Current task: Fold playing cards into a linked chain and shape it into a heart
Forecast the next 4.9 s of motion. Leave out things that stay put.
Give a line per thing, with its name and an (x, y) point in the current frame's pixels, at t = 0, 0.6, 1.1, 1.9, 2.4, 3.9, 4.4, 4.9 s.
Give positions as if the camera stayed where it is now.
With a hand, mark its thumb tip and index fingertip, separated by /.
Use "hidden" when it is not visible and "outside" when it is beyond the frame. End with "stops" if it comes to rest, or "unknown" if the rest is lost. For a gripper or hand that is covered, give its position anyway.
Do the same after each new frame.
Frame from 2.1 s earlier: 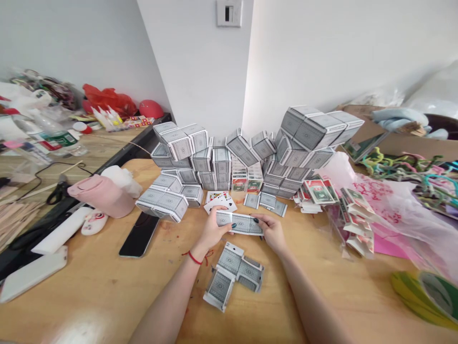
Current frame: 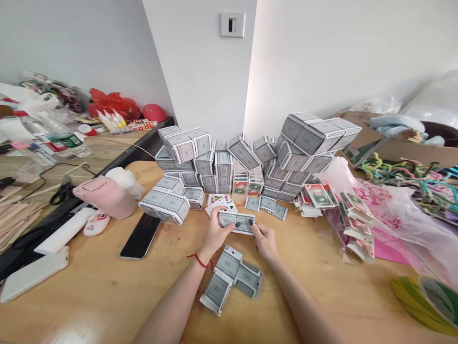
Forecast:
folded gray-backed card: (252, 204) (252, 205) (258, 216) (253, 223) (252, 223) (247, 222) (245, 226) (244, 228)
left hand: (235, 223)/(226, 210) (232, 222)/(224, 208) (229, 218)/(222, 203) (245, 236)/(242, 214) (240, 231)/(229, 208) (228, 228)/(232, 215) stops
right hand: (252, 223)/(254, 238) (252, 214)/(253, 198) (253, 224)/(255, 208) (250, 231)/(250, 210) (254, 220)/(253, 219) (245, 230)/(244, 216) (243, 237)/(243, 218) (245, 237)/(241, 221)

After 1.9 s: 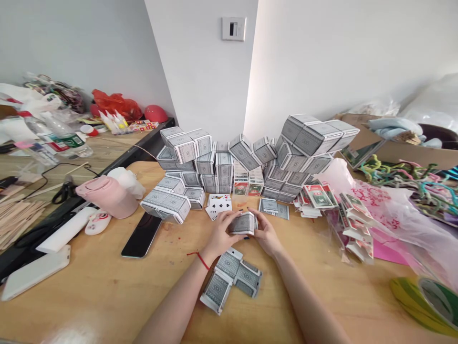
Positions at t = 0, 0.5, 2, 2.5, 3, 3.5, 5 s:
linked chain of folded gray cards: (241, 224) (234, 220) (233, 219) (236, 222) (237, 223) (237, 223) (242, 223)
folded gray-backed card: (253, 223) (252, 223) (247, 222) (245, 225) (245, 227) (244, 227) hidden
left hand: (245, 236)/(242, 214) (240, 231)/(230, 208) (229, 227)/(233, 214) (230, 227)/(233, 215) (231, 228)/(233, 216) (232, 228)/(234, 216) (240, 227)/(247, 214)
right hand: (250, 231)/(250, 210) (254, 221)/(253, 220) (246, 230)/(244, 216) (243, 237)/(243, 218) (245, 236)/(241, 221) (242, 238)/(241, 221) (242, 226)/(240, 217)

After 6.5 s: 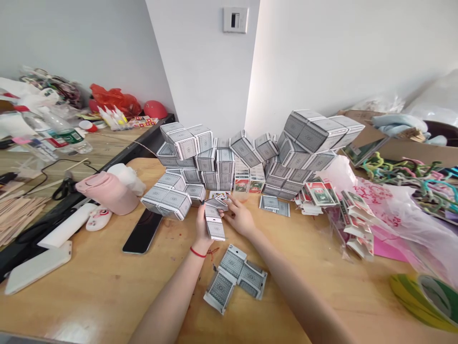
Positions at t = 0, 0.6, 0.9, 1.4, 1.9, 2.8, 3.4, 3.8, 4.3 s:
linked chain of folded gray cards: (214, 219) (214, 218) (216, 221) (219, 221) (219, 222) (220, 221) (223, 221) (225, 222) (229, 223)
folded gray-backed card: (216, 230) (217, 228) (218, 234) (218, 236) (217, 238) (218, 238) (222, 237) (222, 238) (227, 240)
black-suit playing card: (221, 200) (237, 206) (246, 210) (247, 211) (249, 210) (246, 214) (247, 213) (246, 216) (245, 218)
left hand: (206, 203)/(216, 201) (208, 204)/(216, 202) (211, 205)/(218, 203) (219, 206)/(224, 204) (220, 207)/(224, 207) (223, 208)/(226, 205) (226, 209)/(229, 211) (227, 209)/(231, 210) (231, 212)/(234, 216)
right hand: (226, 214)/(222, 203) (241, 214)/(245, 199) (249, 220)/(255, 204) (253, 215)/(251, 214) (255, 215)/(252, 214) (256, 218)/(252, 220) (260, 219)/(254, 219) (259, 221)/(251, 220) (252, 220)/(246, 221)

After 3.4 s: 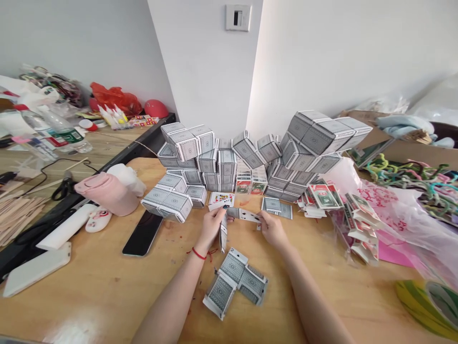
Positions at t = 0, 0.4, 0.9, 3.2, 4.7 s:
folded gray-backed card: (272, 205) (272, 205) (272, 205) (257, 216) (258, 224)

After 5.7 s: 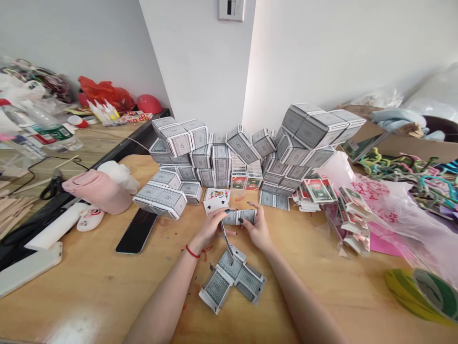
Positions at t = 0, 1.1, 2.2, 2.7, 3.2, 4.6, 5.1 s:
linked chain of folded gray cards: (229, 220) (228, 220) (228, 220) (220, 214) stops
folded gray-backed card: (229, 247) (222, 247) (228, 245) (216, 239) (220, 243) (219, 238) (219, 239)
folded gray-backed card: (247, 217) (247, 216) (245, 217) (233, 204) (239, 209) (235, 208) (235, 213)
black-suit playing card: hidden hidden hidden hidden (219, 198) (263, 203) (253, 215)
left hand: (228, 214)/(235, 213) (228, 213)/(233, 210) (228, 212)/(233, 210) (214, 207)/(220, 202) (218, 208)/(224, 206) (216, 207)/(218, 207) (217, 208)/(219, 208)
right hand: (244, 218)/(249, 206) (246, 219)/(246, 216) (245, 218)/(244, 221) (235, 215)/(230, 214) (236, 212)/(230, 206) (273, 214)/(269, 210) (265, 218)/(260, 215)

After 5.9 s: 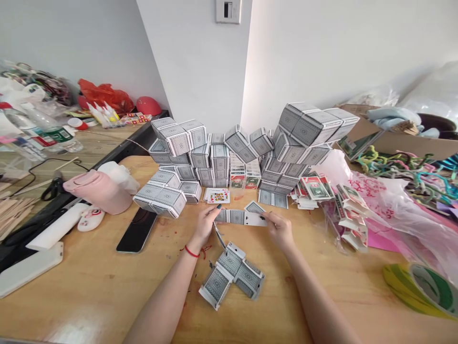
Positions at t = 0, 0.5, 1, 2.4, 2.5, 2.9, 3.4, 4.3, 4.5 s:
linked chain of folded gray cards: (224, 217) (226, 218) (228, 216) (233, 218) stops
folded gray-backed card: (220, 240) (225, 240) (228, 238) (238, 242) (239, 242) (239, 243) (239, 242) (236, 244) (236, 245)
folded gray-backed card: (237, 217) (239, 217) (240, 215) (246, 215) stops
left hand: (221, 209)/(225, 209) (224, 209)/(228, 210) (224, 209)/(227, 208) (230, 210)/(237, 209) (231, 211)/(238, 209) (232, 212)/(238, 211) stops
right hand: (268, 219)/(258, 217) (257, 220)/(253, 218) (255, 217)/(253, 220) (258, 212)/(248, 204) (256, 213)/(246, 203) (260, 214)/(247, 203) unknown

